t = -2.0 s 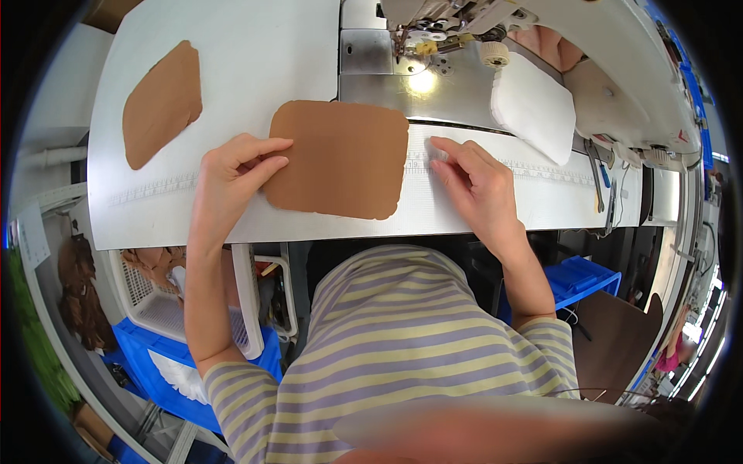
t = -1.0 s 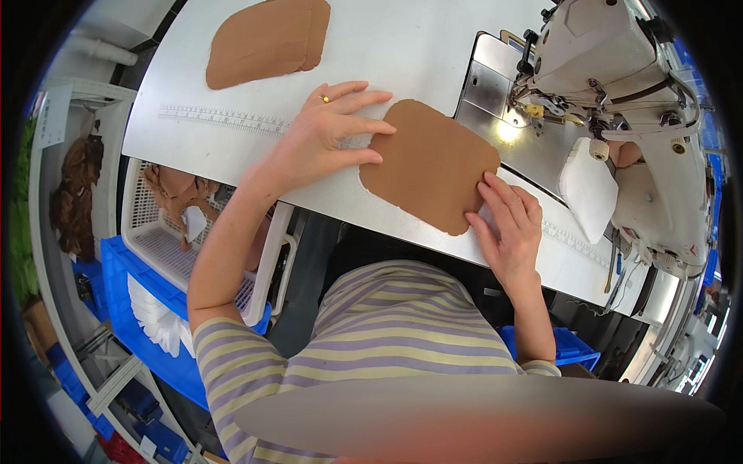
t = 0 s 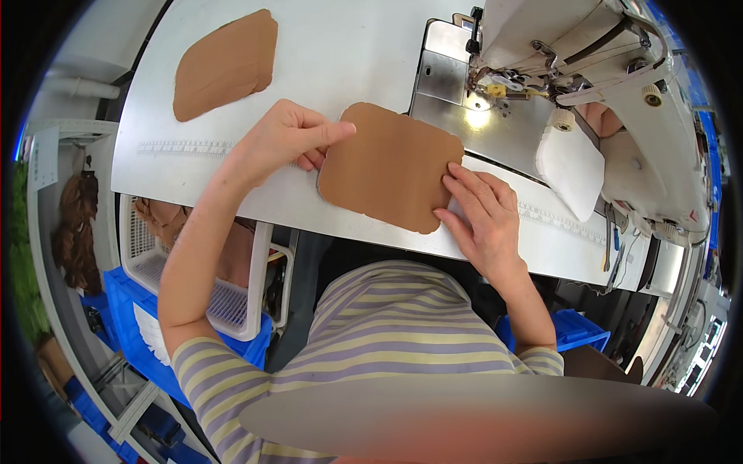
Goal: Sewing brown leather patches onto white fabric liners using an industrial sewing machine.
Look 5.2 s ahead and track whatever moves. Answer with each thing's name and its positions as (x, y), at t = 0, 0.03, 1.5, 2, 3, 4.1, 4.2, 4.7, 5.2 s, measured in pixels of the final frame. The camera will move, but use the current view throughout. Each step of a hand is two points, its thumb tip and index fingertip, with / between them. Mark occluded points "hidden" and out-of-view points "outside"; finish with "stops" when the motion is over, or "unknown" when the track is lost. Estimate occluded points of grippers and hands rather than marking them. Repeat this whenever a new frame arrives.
brown leather patch with white liner: (390, 167) (391, 167) (391, 168) (388, 158) (401, 104) (409, 100) (412, 100) (411, 100) (416, 85)
left hand: (347, 118)/(339, 141) (349, 124)/(337, 147) (352, 173)/(355, 133) (419, 171)/(434, 140) (438, 115)/(459, 95) (426, 137)/(446, 115) (397, 161)/(427, 139) (410, 151)/(438, 139) (418, 142)/(447, 130)
right hand: (443, 213)/(450, 179) (443, 213)/(450, 179) (444, 217)/(455, 179) (460, 216)/(468, 186) (470, 125)/(471, 95) (471, 132)/(469, 106) (468, 149)/(466, 121) (469, 151)/(469, 130) (468, 157)/(462, 134)

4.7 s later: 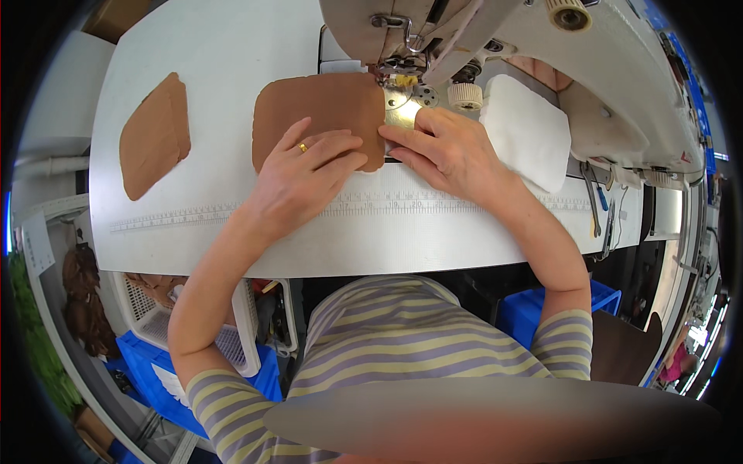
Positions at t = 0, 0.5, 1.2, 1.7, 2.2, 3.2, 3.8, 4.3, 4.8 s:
brown leather patch with white liner: (319, 122) (319, 105) (308, 80) (311, 111) (326, 129) (330, 126) (326, 67) (310, 76) (304, 95)
left hand: (335, 173)/(358, 153) (340, 162)/(364, 141) (348, 109)/(369, 91) (365, 116)/(371, 90) (321, 172)/(326, 138) (343, 188)/(362, 169) (338, 118)/(363, 96) (350, 116)/(368, 90) (352, 120)/(359, 91)
right hand: (397, 155)/(391, 132) (398, 162)/(382, 140) (412, 128)/(420, 120) (410, 127)/(422, 121) (407, 130)/(400, 109) (407, 136)/(392, 117) (404, 121)/(395, 110) (412, 121)/(402, 102) (414, 122)/(404, 101)

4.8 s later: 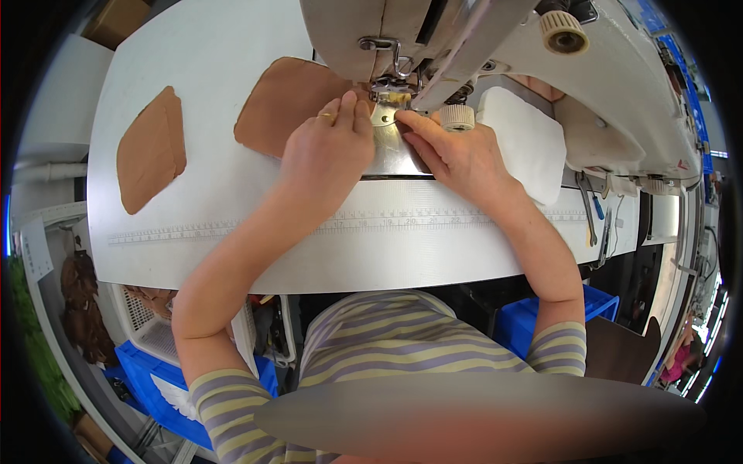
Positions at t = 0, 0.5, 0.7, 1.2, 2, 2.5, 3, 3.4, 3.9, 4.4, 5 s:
brown leather patch with white liner: (300, 110) (310, 129) (309, 118) (306, 94) (305, 127) (314, 140) (322, 127) (321, 93) (310, 89) (301, 110) (300, 98)
left hand: (348, 135)/(355, 106) (329, 181)/(354, 159) (329, 174)/(356, 149) (343, 129)/(364, 104) (344, 149)/(360, 112) (317, 201)/(335, 180) (339, 193)/(360, 166) (339, 152)/(362, 123) (346, 122)/(368, 99) (354, 132)/(364, 97) (350, 127)/(352, 90)
right hand: (409, 137)/(399, 116) (390, 158)/(374, 134) (391, 159)/(374, 138) (392, 138)/(382, 118) (407, 138)/(411, 131) (395, 143)/(380, 121) (402, 147)/(384, 128) (398, 154)/(373, 139) (407, 137)/(409, 131) (404, 132)/(392, 111) (411, 133)/(402, 116)

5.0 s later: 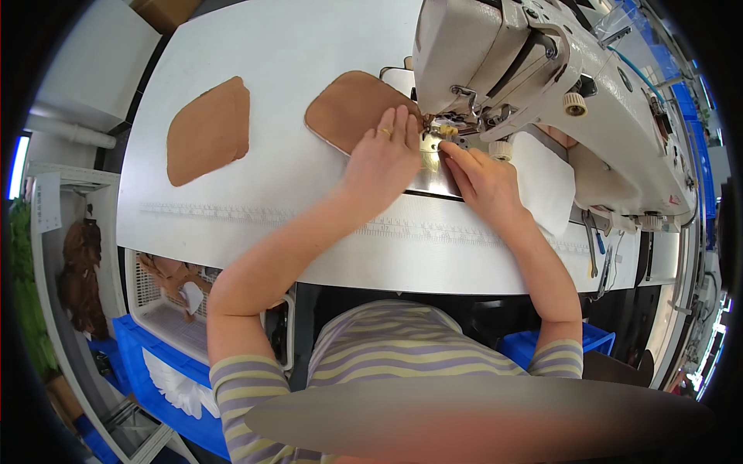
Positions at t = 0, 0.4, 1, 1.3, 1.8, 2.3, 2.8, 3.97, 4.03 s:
brown leather patch with white liner: (360, 115) (320, 209) (318, 215) (318, 215) (316, 215) (312, 222) (345, 234) (231, 301) (234, 299)
left hand: (398, 148)/(405, 117) (343, 285)/(344, 241) (339, 285)/(341, 258) (338, 280)/(340, 257) (341, 279)/(345, 260) (267, 216)/(262, 195) (334, 285)/(333, 248) (233, 304)/(232, 289) (245, 308)/(243, 291)
right hand: (450, 160)/(444, 145) (449, 162)/(444, 150) (382, 227)/(375, 184) (392, 258)/(378, 251) (381, 271)/(359, 246) (360, 290)/(341, 262) (424, 214)/(423, 194) (441, 198)/(435, 182) (441, 198)/(435, 182)

